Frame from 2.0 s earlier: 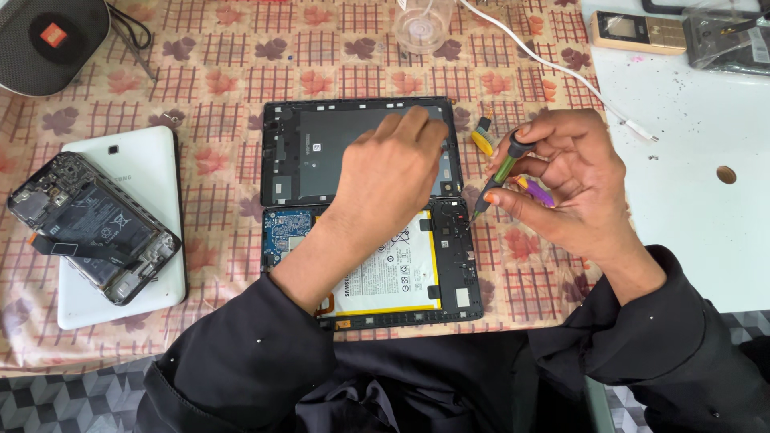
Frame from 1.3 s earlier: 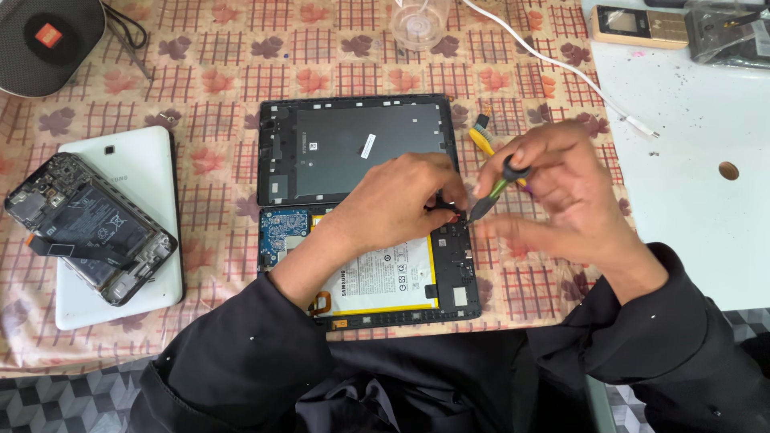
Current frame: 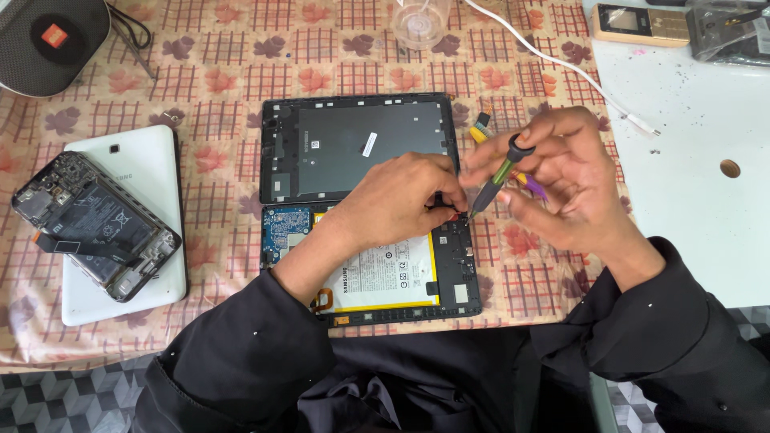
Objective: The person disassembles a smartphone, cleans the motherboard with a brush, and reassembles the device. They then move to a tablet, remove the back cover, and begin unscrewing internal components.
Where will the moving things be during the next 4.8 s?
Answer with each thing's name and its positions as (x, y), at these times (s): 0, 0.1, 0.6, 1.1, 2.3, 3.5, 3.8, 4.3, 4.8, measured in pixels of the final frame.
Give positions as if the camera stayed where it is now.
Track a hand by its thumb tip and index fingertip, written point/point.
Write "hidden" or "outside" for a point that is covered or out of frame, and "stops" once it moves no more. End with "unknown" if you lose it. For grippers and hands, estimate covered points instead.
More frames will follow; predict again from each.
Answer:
green and black precision screwdriver: (499, 177) (497, 178) (498, 175) (499, 179) (542, 142) (513, 178) (512, 178) (498, 183) (507, 172)
left hand: (452, 216)/(459, 210) (452, 216)/(459, 210) (454, 219)/(465, 208) (458, 229)/(460, 219) (470, 225)/(468, 218) (446, 205)/(441, 197) (446, 205)/(442, 196) (442, 206)/(449, 199) (446, 220)/(453, 212)
right hand: (497, 201)/(523, 146) (492, 202)/(521, 144) (500, 196)/(526, 139) (497, 195)/(529, 141) (543, 158)/(595, 86) (504, 194)/(539, 135) (503, 194)/(540, 135) (502, 203)/(523, 152) (505, 189)/(534, 138)

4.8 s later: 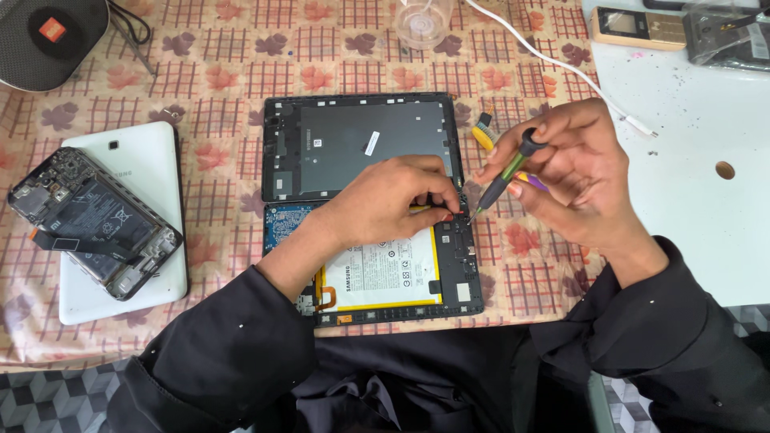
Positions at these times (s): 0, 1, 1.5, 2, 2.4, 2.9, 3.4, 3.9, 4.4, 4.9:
green and black precision screwdriver: (508, 172) (523, 163) (497, 189) (496, 187) (496, 187) (492, 187) (493, 185) (485, 186) (496, 188) (499, 187)
left hand: (446, 220)/(453, 212) (453, 208)/(453, 195) (408, 149)/(417, 144) (434, 220)/(434, 212) (435, 222)/(434, 212) (442, 225)/(441, 217) (442, 229)/(443, 219) (445, 230)/(443, 221) (450, 231)/(452, 224) (452, 236)/(452, 227)
right hand: (505, 189)/(535, 138) (522, 169)/(575, 126) (501, 199)/(533, 154) (497, 200)/(527, 152) (497, 198)/(529, 148) (494, 204)/(519, 159) (497, 202)/(522, 147) (484, 207)/(513, 151) (498, 207)/(525, 152) (493, 204)/(526, 153)

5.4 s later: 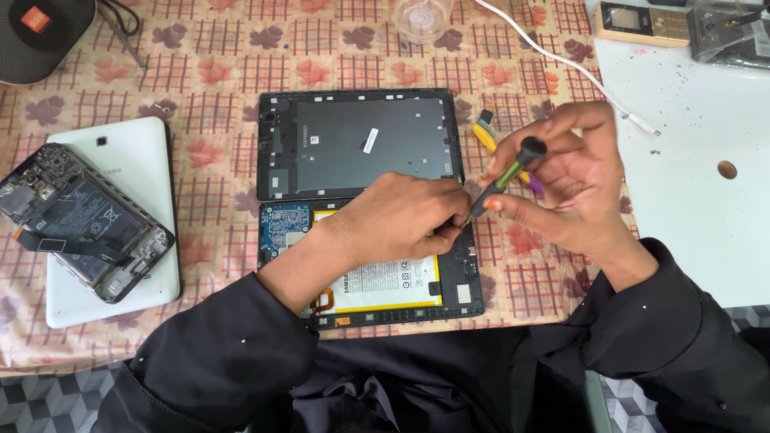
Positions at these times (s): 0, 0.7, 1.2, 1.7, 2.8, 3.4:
green and black precision screwdriver: (503, 182) (497, 197) (496, 198) (501, 211) (490, 219) (491, 209)
left hand: (448, 237)/(449, 223) (421, 171)/(417, 159) (403, 149)/(397, 142) (408, 150)/(400, 145) (445, 241)/(449, 233) (449, 241)/(454, 235)
right hand: (493, 197)/(541, 137) (497, 215)/(535, 154) (493, 217)/(529, 162) (484, 238)/(533, 178) (492, 240)/(517, 186) (502, 227)/(521, 180)

